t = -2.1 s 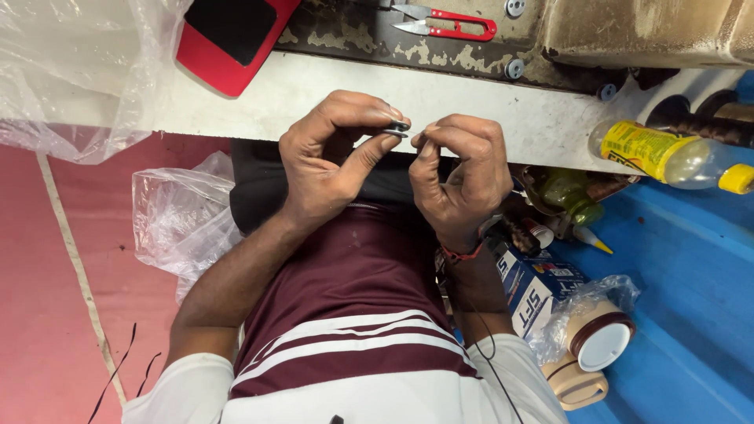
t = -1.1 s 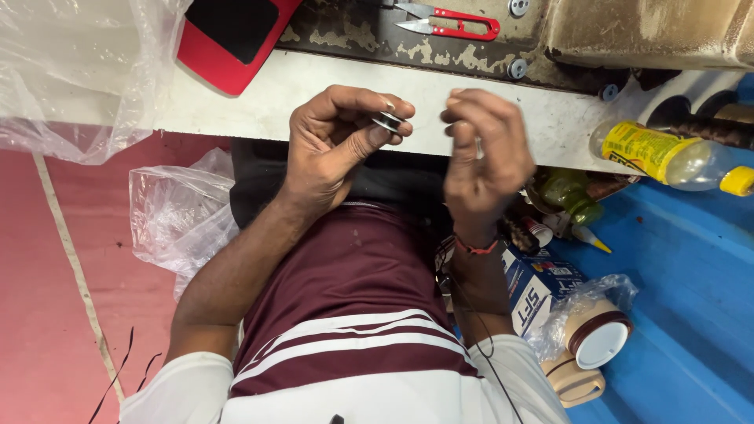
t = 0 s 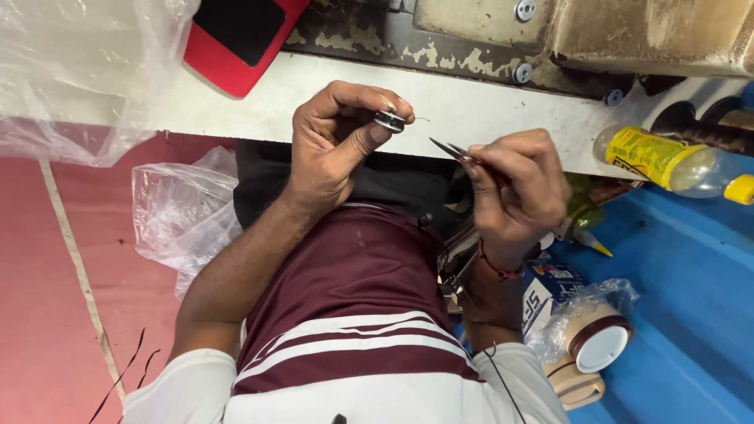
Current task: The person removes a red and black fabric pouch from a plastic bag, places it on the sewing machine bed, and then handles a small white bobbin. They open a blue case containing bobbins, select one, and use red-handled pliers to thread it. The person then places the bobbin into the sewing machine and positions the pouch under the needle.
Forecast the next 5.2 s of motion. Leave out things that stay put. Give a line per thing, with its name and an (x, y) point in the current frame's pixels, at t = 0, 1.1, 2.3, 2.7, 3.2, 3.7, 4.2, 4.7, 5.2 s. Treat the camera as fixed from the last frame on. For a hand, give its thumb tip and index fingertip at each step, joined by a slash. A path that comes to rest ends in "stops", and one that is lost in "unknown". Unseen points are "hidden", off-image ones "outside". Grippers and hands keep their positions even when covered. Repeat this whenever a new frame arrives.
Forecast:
small metal bobbin: (390, 120) (405, 123) (382, 110) (389, 129) outside outside outside outside outside
red-handled thread snips: (469, 159) (473, 148) (441, 49) stops
left hand: (389, 132)/(383, 111) (399, 137)/(404, 106) (377, 120)/(389, 92) (375, 127)/(395, 119) (323, 19)/outside outside outside outside outside
right hand: (463, 154)/(480, 147) (478, 131)/(489, 130) (425, 135)/(423, 134) (411, 129)/(419, 125) outside outside outside outside outside

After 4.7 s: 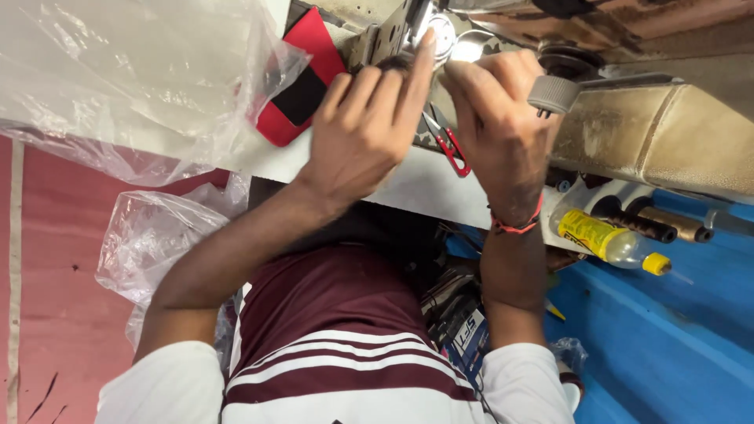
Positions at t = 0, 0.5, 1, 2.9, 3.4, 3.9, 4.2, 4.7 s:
left hand: (405, 92)/(426, 38) (407, 99)/(422, 44) (398, 62)/(386, 38) (413, 84)/(401, 81) (410, 88)/(400, 85) (399, 98)/(390, 100) (415, 141)/(410, 133) (402, 71)/(395, 76)
right hand: (452, 79)/(455, 68) (486, 54)/(464, 31) unknown

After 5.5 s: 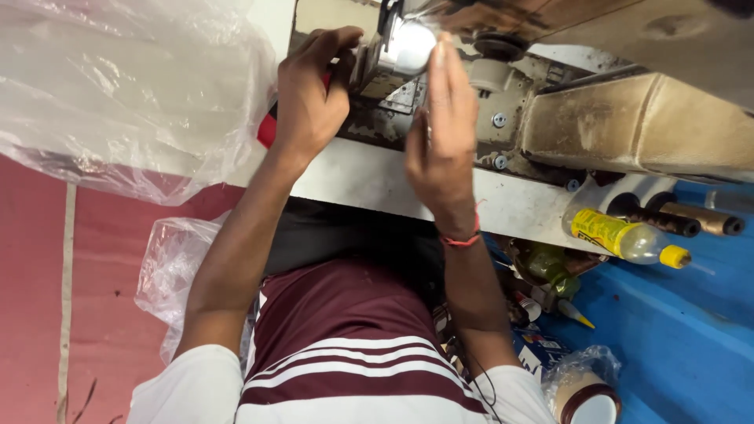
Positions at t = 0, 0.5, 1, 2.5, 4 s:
red and black fabric pouch: (273, 118) (296, 88) (316, 115) (371, 179) (315, 101)
left hand: (347, 53)/(354, 32) (317, 134)/(279, 75) (331, 156)/(288, 98) (374, 151)/(382, 116) (352, 53)/(363, 34)
right hand: (436, 111)/(448, 45) (440, 173)/(441, 142) (421, 180)/(432, 151) (407, 199)/(407, 186) (441, 77)/(431, 38)

